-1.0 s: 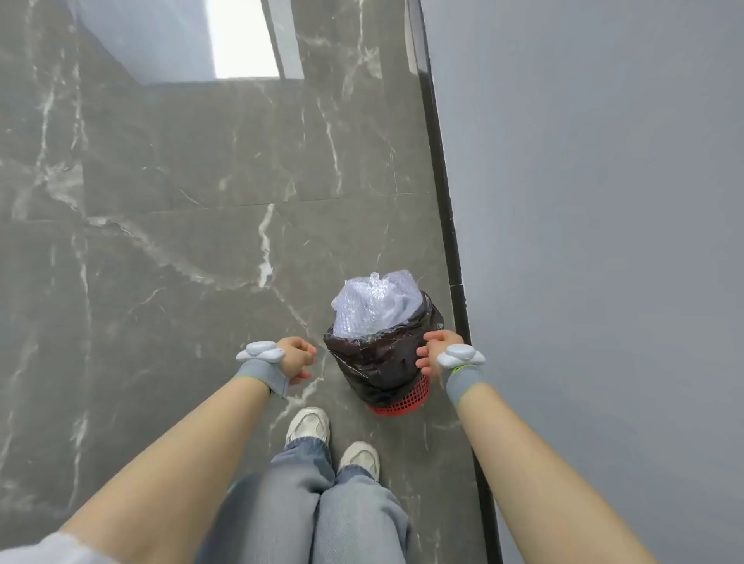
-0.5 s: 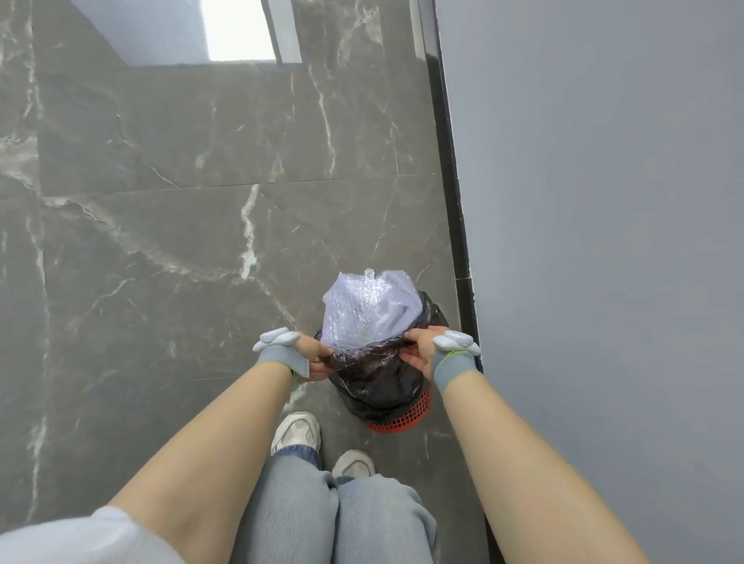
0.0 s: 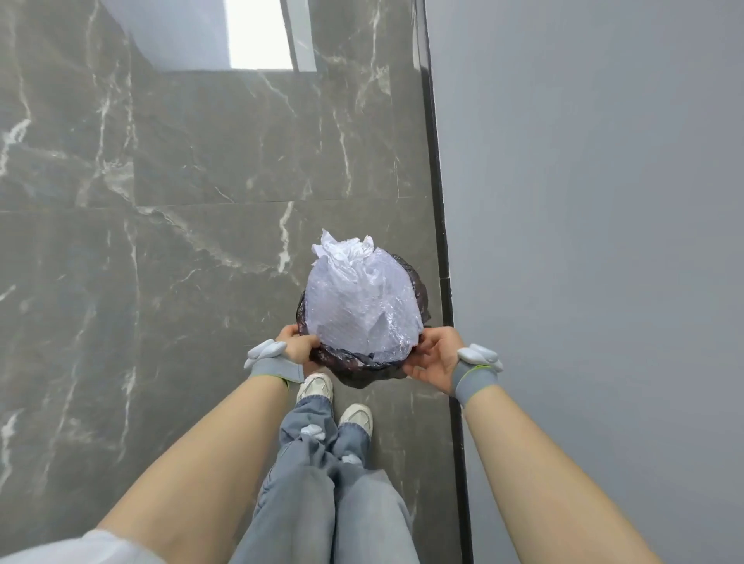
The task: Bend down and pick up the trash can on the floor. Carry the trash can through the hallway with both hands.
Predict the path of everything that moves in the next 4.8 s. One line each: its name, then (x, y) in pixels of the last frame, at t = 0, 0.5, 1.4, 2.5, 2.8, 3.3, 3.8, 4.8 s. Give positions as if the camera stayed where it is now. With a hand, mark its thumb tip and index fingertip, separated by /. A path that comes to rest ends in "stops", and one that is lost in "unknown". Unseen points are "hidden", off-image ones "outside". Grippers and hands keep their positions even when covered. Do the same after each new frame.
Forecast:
red trash can with black liner and bubble wrap: (362, 314) (288, 304) outside hidden hidden hidden hidden hidden
left hand: (319, 347)/(310, 334) (184, 366)/(179, 322) unknown
right hand: (418, 354)/(412, 340) (446, 260)/(432, 272) unknown

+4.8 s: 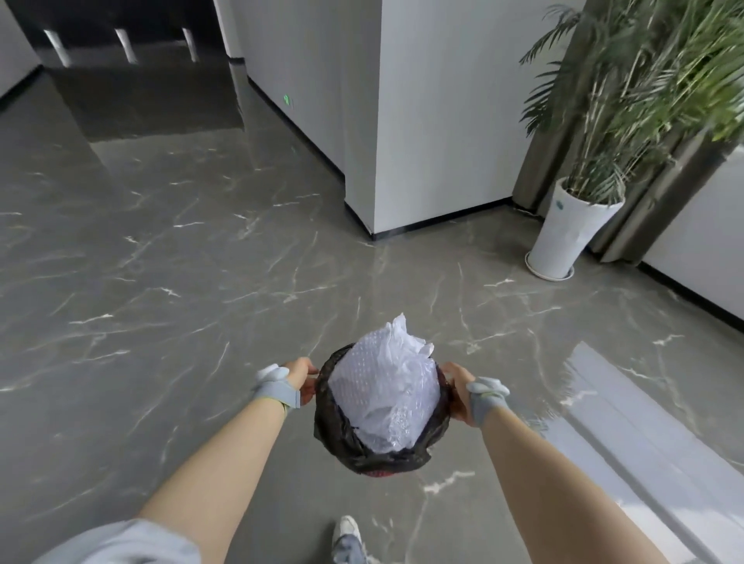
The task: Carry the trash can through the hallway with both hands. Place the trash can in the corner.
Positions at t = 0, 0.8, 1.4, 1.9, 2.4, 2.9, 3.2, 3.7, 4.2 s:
red trash can with black liner and bubble wrap: (382, 401) (372, 256) (362, 196) (362, 173) (381, 159) (384, 158) (383, 165) (392, 189) (395, 225)
left hand: (310, 373)/(316, 377) (334, 234)/(336, 236) (333, 186)/(334, 185) (337, 164)/(337, 162) (361, 151)/(361, 149) (364, 150)/(365, 148) (362, 160)/(361, 162) (377, 173)/(379, 173) (381, 218)/(379, 225)
right hand: (438, 369)/(437, 383) (404, 239)/(405, 252) (388, 186)/(388, 194) (386, 168)/(384, 177) (403, 156)/(401, 164) (404, 156)/(405, 164) (405, 160)/(403, 164) (411, 195)/(410, 208) (409, 218)/(410, 228)

